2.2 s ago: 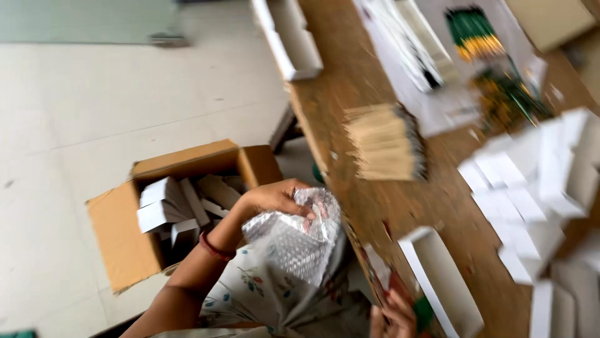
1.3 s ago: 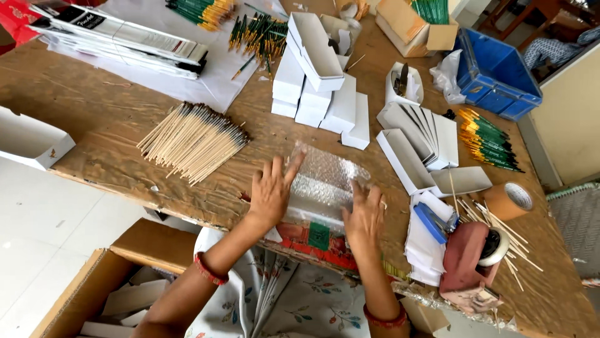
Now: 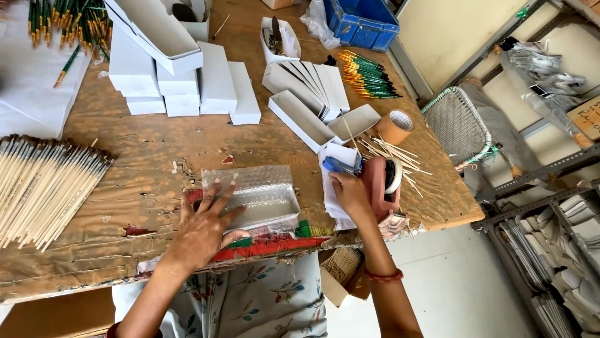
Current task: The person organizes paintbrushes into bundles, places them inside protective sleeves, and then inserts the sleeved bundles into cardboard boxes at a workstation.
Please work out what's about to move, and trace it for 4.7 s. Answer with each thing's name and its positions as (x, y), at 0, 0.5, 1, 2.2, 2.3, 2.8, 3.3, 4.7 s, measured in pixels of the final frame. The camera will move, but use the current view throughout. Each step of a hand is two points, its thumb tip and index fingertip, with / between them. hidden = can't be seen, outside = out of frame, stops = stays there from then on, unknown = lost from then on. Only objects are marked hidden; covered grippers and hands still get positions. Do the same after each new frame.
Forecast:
bubble wrap sheet: (255, 195) (260, 208) (245, 207) (248, 209) (248, 207) (238, 194) (186, 157) (226, 148)
open white cardboard box: (255, 207) (258, 217) (248, 214) (246, 216) (246, 212) (240, 194) (202, 163) (211, 162)
white paper liner: (337, 186) (334, 186) (314, 187) (254, 211) (251, 208) (241, 186) (200, 159) hidden
left hand: (246, 236)/(243, 208) (244, 238)/(237, 215) (243, 230)/(237, 212) (255, 236)/(236, 205) (243, 241)/(223, 216) (219, 227)/(214, 196) (12, 154)/outside (212, 205)/(221, 192)
right hand: (334, 182)/(329, 175) (333, 169)/(331, 168) (327, 175)/(326, 168) (272, 214)/(281, 216) (271, 215)/(277, 215) (258, 168)/(249, 157) (220, 145)/(208, 140) (202, 191)/(195, 163)

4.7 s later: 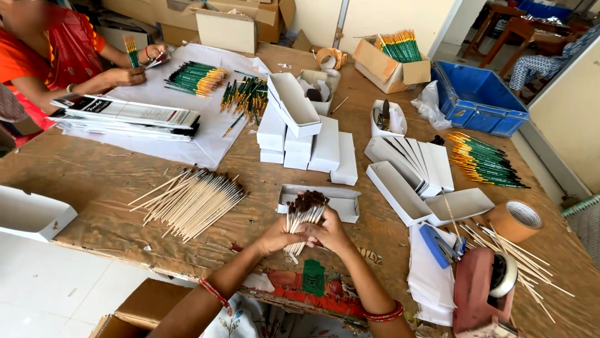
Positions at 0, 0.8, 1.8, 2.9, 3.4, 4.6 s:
bundle of wooden paintbrushes: (303, 219) (301, 208) (309, 209) (281, 198) (298, 214) (291, 213)
left hand: (306, 241)/(315, 232) (306, 227)/(309, 217) (312, 232)/(318, 211) (295, 206)/(298, 200) (307, 233)/(311, 221) (306, 225)/(302, 219)
right hand: (301, 226)/(301, 203) (317, 210)/(317, 207) (320, 208)/(327, 175) (303, 221)/(301, 219) (306, 217)/(306, 199) (314, 209)/(312, 204)

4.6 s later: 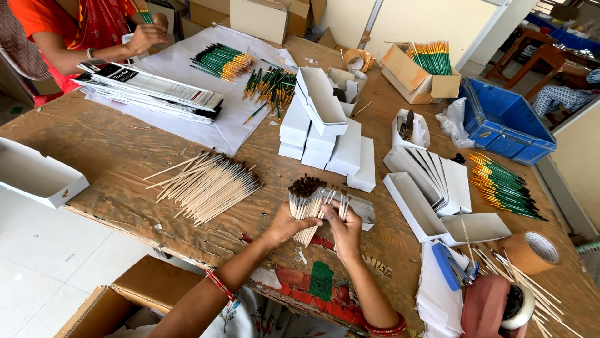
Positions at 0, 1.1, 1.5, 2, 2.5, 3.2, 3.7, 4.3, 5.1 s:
bundle of wooden paintbrushes: (340, 212) (336, 214) (342, 219) (340, 220) (343, 218) (498, 220) (353, 206) (350, 212) (341, 217)
right hand: (330, 208)/(328, 203) (328, 208)/(325, 206) (330, 209)/(327, 202) (327, 210)/(327, 201) (329, 210)/(328, 204) (487, 216)/(494, 206) (343, 192)/(338, 182) (349, 198)/(344, 194) (336, 203)/(332, 203)

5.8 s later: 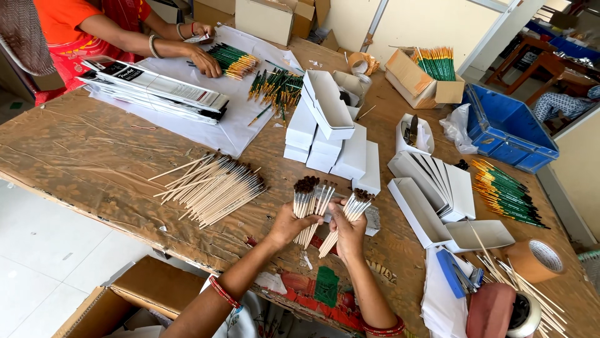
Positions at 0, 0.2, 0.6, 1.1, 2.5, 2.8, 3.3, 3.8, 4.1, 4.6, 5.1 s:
bundle of wooden paintbrushes: (308, 208) (309, 209) (306, 207) (306, 209) (311, 213) (313, 213) (315, 216) (288, 199) (292, 201) (294, 204) (295, 207)
bundle of wooden paintbrushes: (345, 220) (343, 221) (344, 224) (343, 229) (336, 283) (341, 309) (351, 246) (352, 203) (337, 193) (341, 196) (330, 199)
left hand: (320, 219)/(319, 214) (321, 220)/(320, 212) (318, 217)/(323, 205) (315, 216)/(318, 211) (319, 220)/(320, 212) (319, 222)/(319, 215) (325, 229)/(326, 219) (297, 198)/(298, 195) (299, 202)/(301, 196) (301, 205)/(302, 201) (304, 207)/(303, 205)
right hand: (334, 207)/(337, 203) (331, 209)/(336, 198) (335, 207)/(338, 202) (329, 244)/(342, 235) (322, 280)/(330, 266) (314, 302)/(320, 290) (350, 230)/(345, 224) (349, 211)/(348, 196) (342, 204)/(338, 194) (342, 210)/(337, 206) (332, 208)/(324, 192)

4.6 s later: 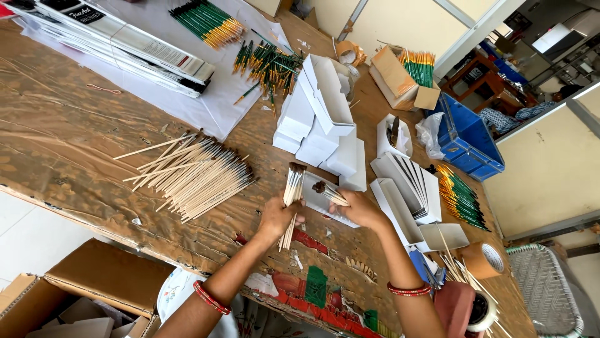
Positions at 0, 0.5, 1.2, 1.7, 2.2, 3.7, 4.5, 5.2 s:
open white cardboard box: (323, 200) (323, 200) (323, 200) (323, 200) (323, 200) (323, 200) (320, 223) (328, 212)
bundle of wooden paintbrushes: (292, 201) (291, 204) (305, 195) (300, 191) (305, 220) (305, 189) (291, 194) (317, 213)
bundle of wooden paintbrushes: (337, 196) (325, 197) (324, 226) (355, 206) (387, 202) (344, 221) stops
left hand: (299, 203)/(300, 199) (301, 205)/(299, 202) (305, 202)/(308, 189) (302, 208)/(303, 191) (300, 221)/(308, 213) (307, 204)/(310, 185) (291, 200)/(299, 190) (324, 224)/(331, 219)
right hand: (338, 210)/(332, 206) (325, 206)/(318, 189) (325, 237)/(315, 215) (334, 209)/(334, 199) (361, 207)/(362, 203) (340, 231)/(333, 217) (339, 221)/(337, 208) (343, 217)/(342, 206)

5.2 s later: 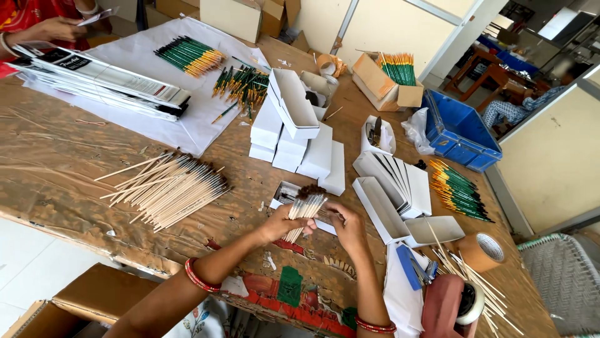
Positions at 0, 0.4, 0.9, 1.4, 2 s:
open white cardboard box: (307, 207) (309, 205) (314, 199) (331, 198) (331, 198)
bundle of wooden paintbrushes: (303, 212) (234, 196) (191, 190) (258, 178) (317, 198)
left hand: (310, 221)/(318, 217) (239, 206)/(228, 189) (196, 193)/(194, 185) (258, 191)/(256, 185) (317, 222)/(323, 215)
right hand: (330, 213)/(327, 202) (330, 200)/(327, 188) (335, 194)/(332, 182) (314, 210)/(315, 199) (258, 236)/(251, 223)

